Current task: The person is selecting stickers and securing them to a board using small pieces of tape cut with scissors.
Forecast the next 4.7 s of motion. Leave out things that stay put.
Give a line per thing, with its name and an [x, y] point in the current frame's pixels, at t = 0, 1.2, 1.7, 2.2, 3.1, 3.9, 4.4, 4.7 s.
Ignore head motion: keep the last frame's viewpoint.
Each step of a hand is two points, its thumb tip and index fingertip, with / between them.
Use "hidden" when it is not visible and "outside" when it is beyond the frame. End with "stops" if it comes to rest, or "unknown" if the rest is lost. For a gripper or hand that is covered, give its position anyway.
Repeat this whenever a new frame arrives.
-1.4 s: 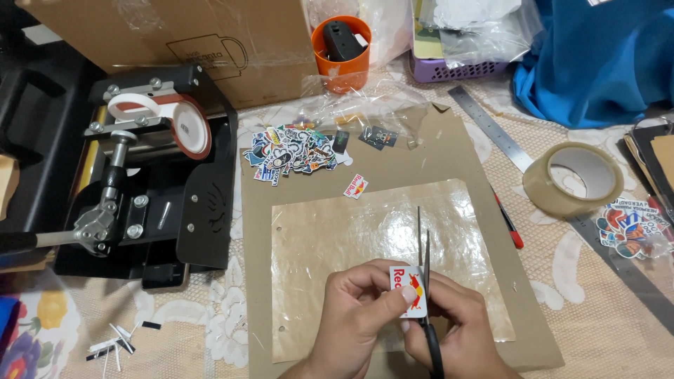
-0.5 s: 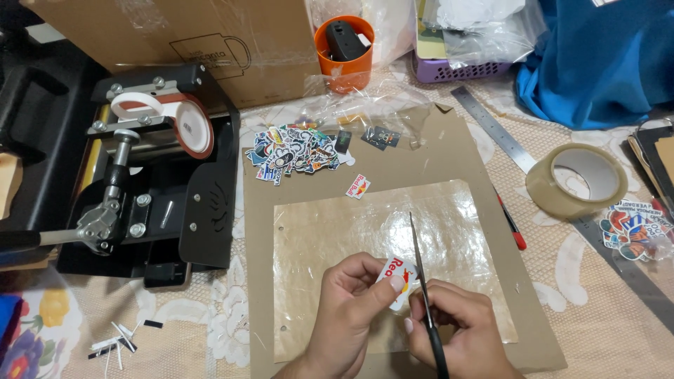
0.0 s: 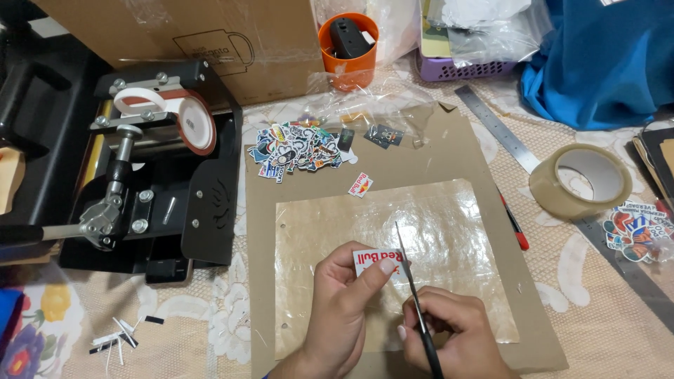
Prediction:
black-handled scissors: [418, 307] [424, 300] [418, 307] [425, 302] [424, 300] [429, 299] [442, 300] [492, 324]
rounded white Red Bull sticker: [378, 264] [388, 273] [384, 260] [401, 277] [402, 285] [403, 288] [392, 278] [366, 267]
left hand: [391, 262]/[383, 271] [399, 270]/[386, 280] [393, 259]/[388, 265] [414, 278]/[405, 289] [413, 285]/[404, 288] [416, 288]/[404, 291] [402, 277]/[392, 272] [385, 266]/[382, 264]
right hand: [404, 330]/[411, 333] [406, 325]/[419, 331] [406, 330]/[413, 334] [402, 322]/[416, 326] [408, 322]/[416, 325] [410, 321]/[424, 327] [415, 328]/[428, 325] [532, 367]/[468, 361]

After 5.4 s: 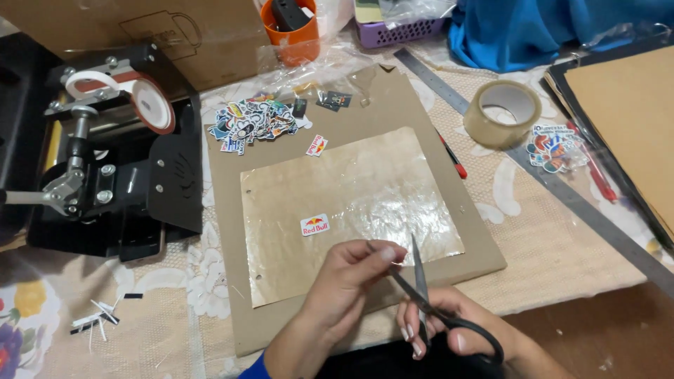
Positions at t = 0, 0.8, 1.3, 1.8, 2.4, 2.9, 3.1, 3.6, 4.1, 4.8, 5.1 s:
black-handled scissors: [424, 303] [373, 196] [362, 206] [374, 199] [359, 232] [357, 234] [356, 234] [357, 238] [353, 240] [445, 191] [451, 187]
rounded white Red Bull sticker: [315, 224] [315, 224] [317, 224] [343, 218] [336, 226] [332, 227] [330, 226] [321, 223] [311, 220] [288, 190] [281, 190]
left hand: [396, 254]/[400, 253] [305, 243]/[299, 220] [324, 232]/[317, 220] [342, 210]/[342, 207] [338, 221]/[340, 224] [336, 223]/[338, 228] [334, 222]/[336, 228] [328, 219]/[332, 217] [327, 216]/[328, 214] [290, 192]/[292, 186] [283, 186]/[282, 173]
right hand: [456, 341]/[412, 338] [365, 213]/[368, 195] [352, 228]/[357, 208] [353, 216]/[365, 199] [348, 255]/[355, 248] [346, 254]/[355, 248] [346, 254]/[353, 249] [348, 256]/[358, 254] [347, 261]/[354, 258] [445, 219]/[446, 180] [479, 209]/[465, 198]

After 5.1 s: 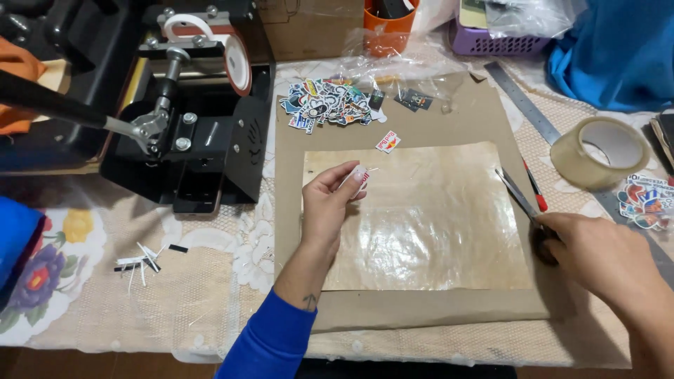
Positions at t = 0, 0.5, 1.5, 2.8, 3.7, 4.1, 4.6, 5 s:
rounded white Red Bull sticker: [358, 179] [345, 178] [348, 169] [361, 162] [325, 103] stops
small Red Bull sticker: [389, 141] [389, 141] [389, 141] [365, 157] hidden hidden hidden hidden
roll of clear packing tape: [599, 153] [599, 153] [599, 153] [599, 153] [599, 153] [599, 153] [591, 146] [482, 146]
left hand: [360, 176]/[358, 162] [339, 170]/[346, 161] [348, 178]/[347, 157] [353, 174]/[350, 163] [335, 171]/[330, 162] [351, 175]/[347, 164] [360, 180]/[362, 174] [368, 181]/[370, 163]
right hand: [560, 246]/[541, 231] [415, 151]/[407, 142] [383, 347]/[377, 340] [366, 165]/[366, 144] [386, 90]/[381, 64] [607, 201]/[645, 164] [600, 162]/[601, 152] [487, 192]/[490, 180]

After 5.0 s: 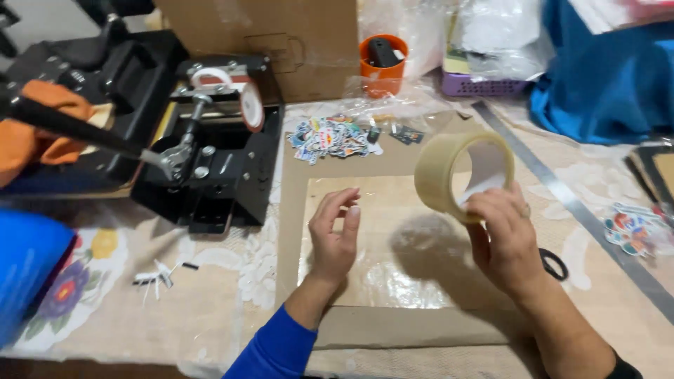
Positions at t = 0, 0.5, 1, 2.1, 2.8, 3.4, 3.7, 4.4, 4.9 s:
black-handled scissors: [542, 256] [542, 256] [542, 256] [542, 256] [542, 256] [542, 256] [523, 243] [527, 244] [498, 215]
roll of clear packing tape: [464, 175] [421, 217] [420, 213] [420, 209] [406, 241] [416, 268] [425, 262] [419, 257] [420, 256]
left hand: [355, 205]/[358, 189] [358, 235]/[364, 202] [374, 266]/[381, 205] [392, 229]/[390, 231] [394, 210]/[390, 215] [431, 222]/[429, 228] [421, 226]/[433, 233] [426, 206]/[432, 217] [425, 200]/[431, 210]
right hand: [465, 216]/[465, 204] [439, 254]/[421, 246] [436, 253]/[424, 241] [420, 247]/[422, 235] [394, 278]/[410, 261] [431, 273]/[436, 250] [535, 273]/[531, 243] [545, 298]/[538, 256] [512, 260]/[504, 225]

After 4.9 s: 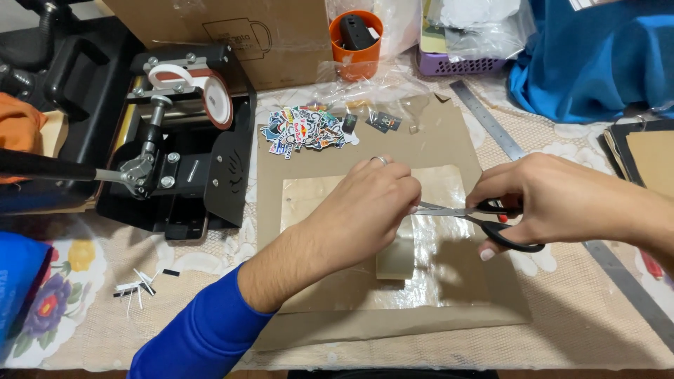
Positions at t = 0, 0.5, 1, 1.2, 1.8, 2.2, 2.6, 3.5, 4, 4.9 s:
black-handled scissors: [468, 214] [469, 215] [479, 214] [481, 214] [474, 208] [475, 213] [494, 199] [462, 206] stops
roll of clear packing tape: [395, 253] [394, 252] [393, 243] [393, 243] [393, 243] [393, 243] [396, 249] [395, 243] stops
left hand: [395, 203]/[401, 213] [396, 199]/[402, 213] [325, 230]/[321, 226] [159, 336]/[153, 349] [262, 288]/[258, 266] [409, 229]/[410, 211] [407, 215]/[409, 216] [410, 199]/[407, 200] [415, 195]/[422, 155] [396, 195]/[416, 155]
right hand: [480, 258]/[474, 221] [480, 259]/[474, 226] [491, 251]/[483, 227] [494, 250]/[483, 213] [488, 244]/[477, 208] [493, 234]/[483, 209] [501, 210]/[505, 191] [475, 242]/[467, 214] [476, 235]/[466, 212] [481, 241]/[473, 208]

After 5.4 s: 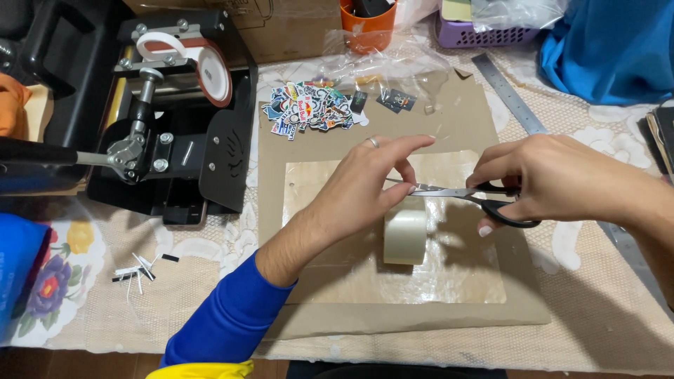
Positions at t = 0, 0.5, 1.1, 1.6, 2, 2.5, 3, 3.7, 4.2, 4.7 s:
black-handled scissors: [468, 194] [480, 196] [503, 188] [477, 201] [471, 202] [473, 202] [479, 201] [478, 192] stops
left hand: [410, 185]/[433, 141] [412, 174]/[429, 129] [403, 193]/[434, 121] [404, 190]/[432, 115] [404, 189]/[433, 114] [403, 190]/[431, 113] [343, 213]/[303, 158] [208, 199]/[124, 183] [219, 213]/[138, 234] [220, 204]/[141, 195]
right hand: [482, 232]/[478, 201] [492, 221]/[480, 203] [514, 221]/[511, 183] [487, 238]/[481, 208] [483, 234]/[477, 211] [485, 239]/[477, 213] [494, 233]/[484, 213] [492, 225]/[482, 190] stops

